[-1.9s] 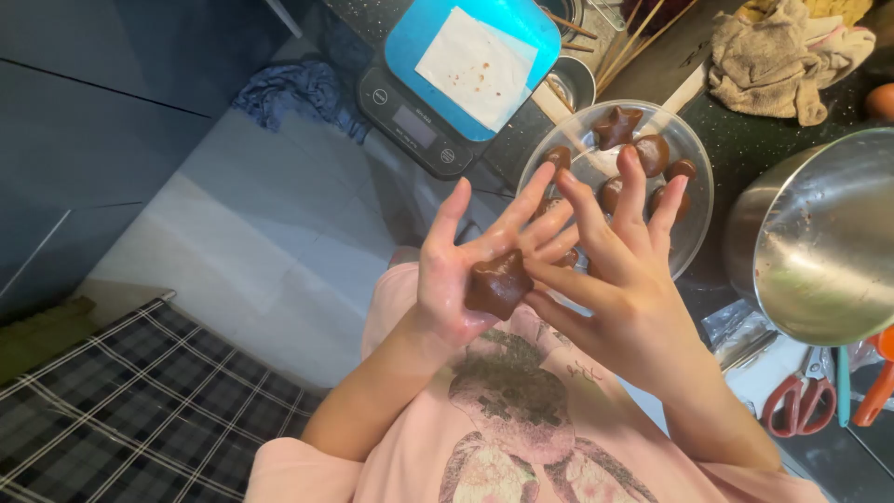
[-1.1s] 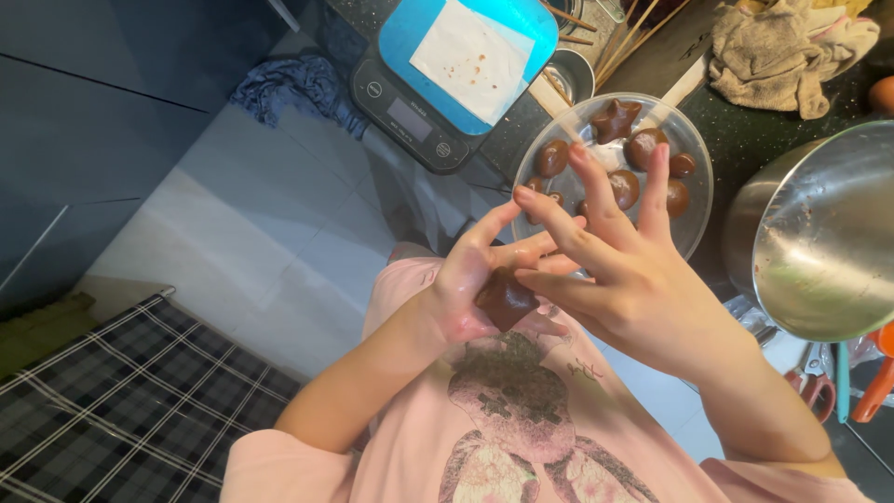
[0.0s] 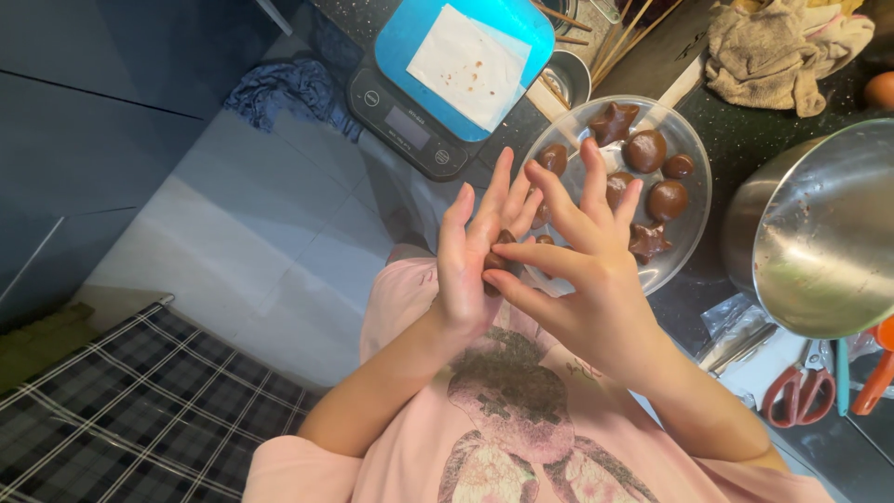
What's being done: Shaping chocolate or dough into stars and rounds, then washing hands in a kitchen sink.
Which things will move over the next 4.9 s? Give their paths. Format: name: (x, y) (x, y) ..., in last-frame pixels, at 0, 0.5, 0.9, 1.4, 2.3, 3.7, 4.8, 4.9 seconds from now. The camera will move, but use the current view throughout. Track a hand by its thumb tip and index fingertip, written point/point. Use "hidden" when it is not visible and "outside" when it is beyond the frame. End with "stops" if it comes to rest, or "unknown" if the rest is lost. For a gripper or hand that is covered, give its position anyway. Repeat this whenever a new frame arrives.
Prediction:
star-shaped chocolate dough piece: (501, 260) (497, 255) (507, 258) (507, 268) (504, 262) (517, 263) (530, 271) (522, 269)
left hand: (459, 188)/(511, 151) (452, 170)/(528, 148) (470, 177)/(539, 156) (461, 165)/(562, 157) (430, 177)/(526, 122) (441, 208)/(517, 128) (486, 189)/(564, 145) (504, 197)/(570, 151)
right hand: (498, 287)/(500, 256) (503, 310)/(494, 270) (501, 294)/(501, 276) (553, 323)/(574, 217) (532, 313)/(542, 277) (509, 346)/(519, 295) (508, 290)/(593, 157) (490, 293)/(552, 154)

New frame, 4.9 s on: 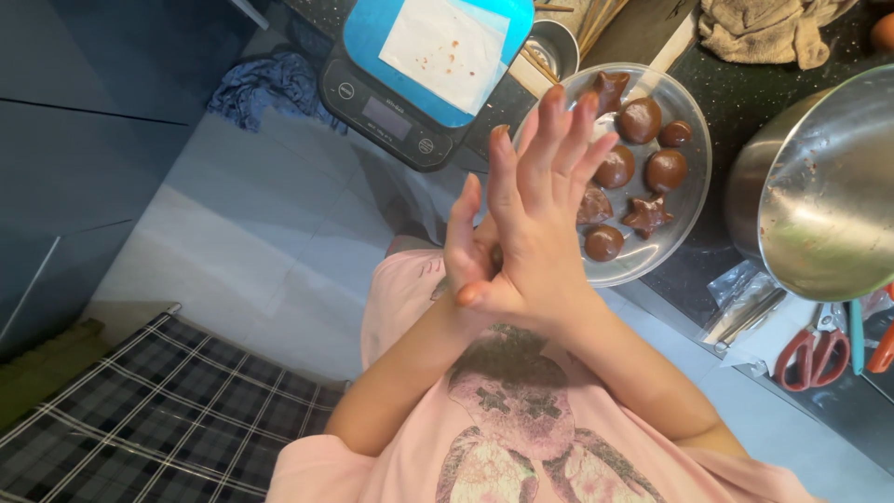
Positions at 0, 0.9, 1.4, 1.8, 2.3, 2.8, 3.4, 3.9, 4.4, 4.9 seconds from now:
star-shaped chocolate dough piece: (496, 257) (512, 247) (512, 256) (509, 257) (510, 281) (521, 245) (498, 234) (505, 247) (516, 275) (521, 279)
left hand: (467, 183)/(540, 120) (437, 190)/(507, 110) (457, 150)/(563, 126) (475, 147)/(575, 144) (518, 184)/(592, 232) (463, 159)/(549, 129) (436, 148)/(534, 124) (474, 144)/(565, 138) (524, 175)/(605, 205) (528, 173)/(612, 211)
right hand: (465, 286)/(513, 130) (524, 277)/(532, 252) (544, 272)/(543, 237) (564, 275)/(571, 236) (545, 282)/(541, 265) (509, 266)/(518, 238) (512, 272)/(536, 189) (540, 264)/(542, 230) (569, 256)/(547, 241) (566, 279)/(547, 245)

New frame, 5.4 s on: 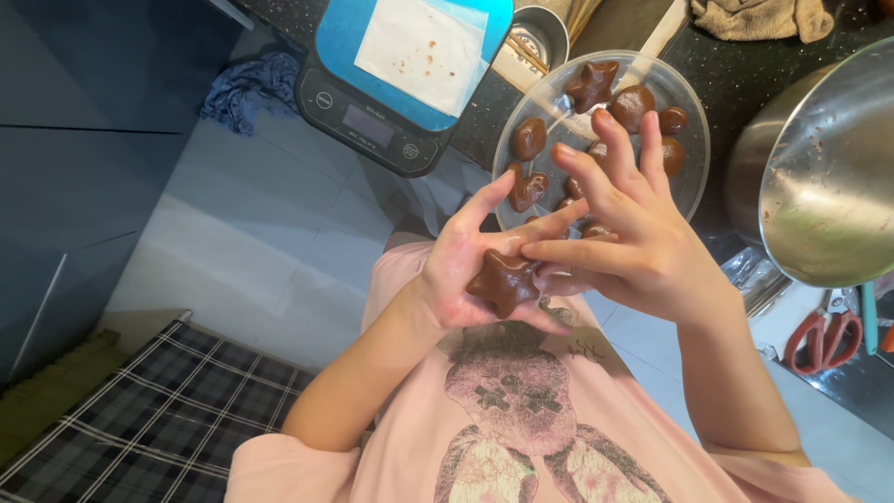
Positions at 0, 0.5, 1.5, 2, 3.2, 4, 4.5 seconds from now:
star-shaped chocolate dough piece: (504, 281) (493, 272) (490, 266) (487, 265) (466, 260) (487, 269) hidden
left hand: (503, 171)/(596, 202) (476, 159)/(582, 178) (459, 155)/(571, 161) (449, 154)/(565, 157) (397, 302)/(375, 134) (436, 195)/(513, 131) (582, 259)/(492, 131)
right hand: (558, 270)/(532, 247) (535, 324)/(521, 250) (530, 284)/(533, 259) (530, 283)/(535, 256) (481, 305)/(492, 286) (456, 300)/(494, 161) (569, 193)/(468, 181)

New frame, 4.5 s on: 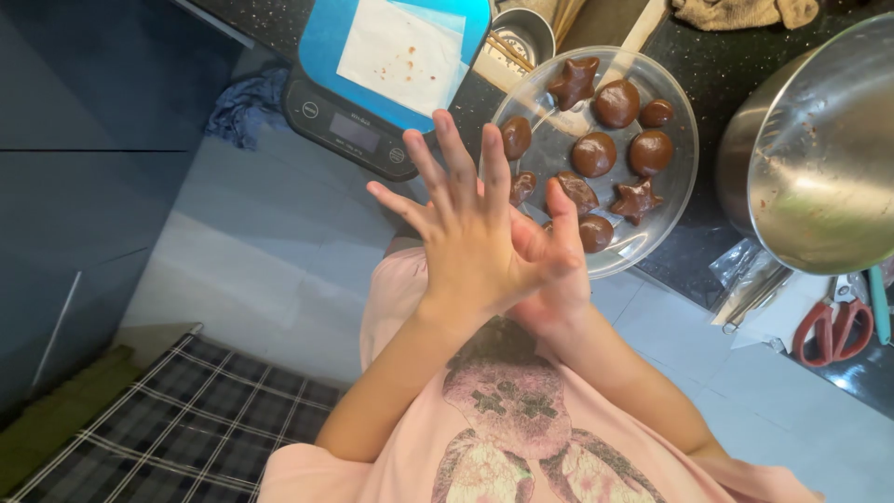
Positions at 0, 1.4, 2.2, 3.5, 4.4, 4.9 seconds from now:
star-shaped chocolate dough piece: hidden (550, 231) (557, 144) (550, 131) (558, 131) (558, 131)
left hand: (579, 254)/(479, 129) (493, 211)/(536, 218) (499, 167)/(489, 124) (474, 169)/(477, 127) (520, 190)/(520, 154) (524, 187)/(525, 150)
right hand: (564, 186)/(461, 180) (598, 227)/(574, 173) (564, 159)/(584, 103) (553, 130)/(563, 99) (551, 178)/(584, 135) (551, 181)/(579, 134)

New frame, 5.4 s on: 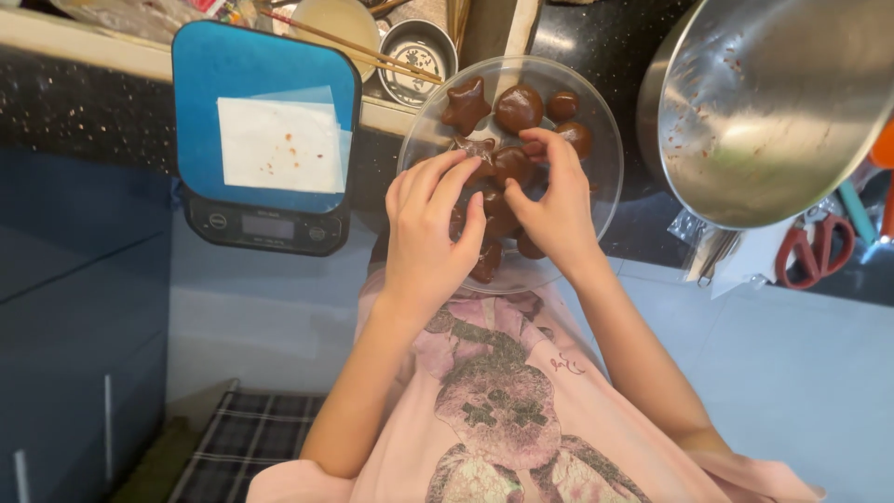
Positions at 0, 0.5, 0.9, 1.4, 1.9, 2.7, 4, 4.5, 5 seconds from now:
star-shaped chocolate dough piece: (476, 158) (476, 158) (476, 158) (469, 163) (466, 165) (466, 172) (470, 182) stops
left hand: (479, 202)/(476, 161) (474, 198)/(475, 156) (473, 199)/(472, 157) (447, 191)/(441, 159) (439, 183)/(440, 174) (440, 161)/(455, 149) (459, 162)/(453, 160) (461, 161)/(457, 161) (447, 159)/(443, 155)
right hand: (510, 182)/(527, 133) (520, 186)/(547, 134) (528, 170)/(555, 109) (489, 193)/(498, 167) (483, 197)/(489, 174) (498, 168)/(484, 145) (499, 176)/(489, 159) (496, 177)/(492, 163) (506, 186)/(498, 157)

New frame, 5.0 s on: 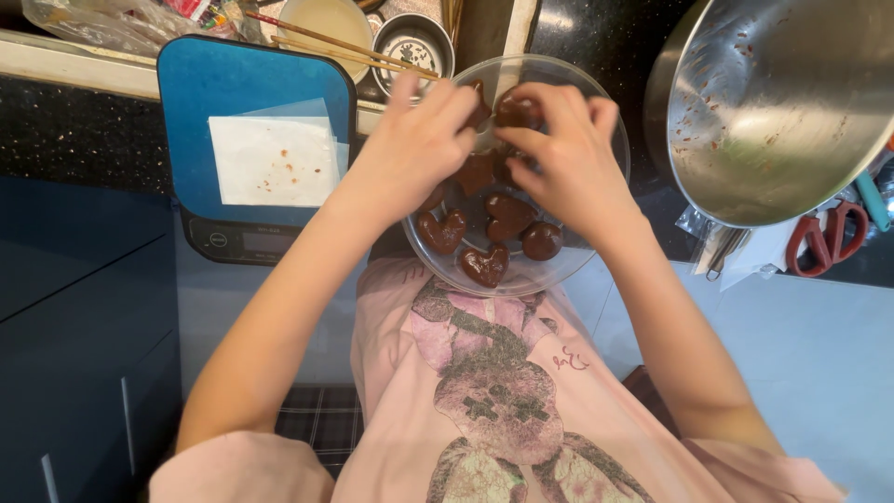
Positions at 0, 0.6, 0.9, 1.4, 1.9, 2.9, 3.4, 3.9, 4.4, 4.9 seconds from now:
left hand: (451, 150)/(447, 146) (448, 178)/(444, 182) (453, 192)/(444, 180) (450, 201)/(448, 188) (457, 206)/(447, 154) (461, 204)/(447, 172) (426, 163)/(437, 150) (457, 147)/(455, 151) (453, 149)/(454, 153) (386, 186)/(325, 120)
right hand: (513, 175)/(504, 146) (490, 197)/(497, 175) (498, 198)/(505, 169) (501, 197)/(494, 175) (516, 176)/(497, 151) (519, 178)/(494, 150) (515, 157)/(508, 146) (505, 159)/(499, 146) (505, 161)/(497, 148) (573, 173)/(581, 125)

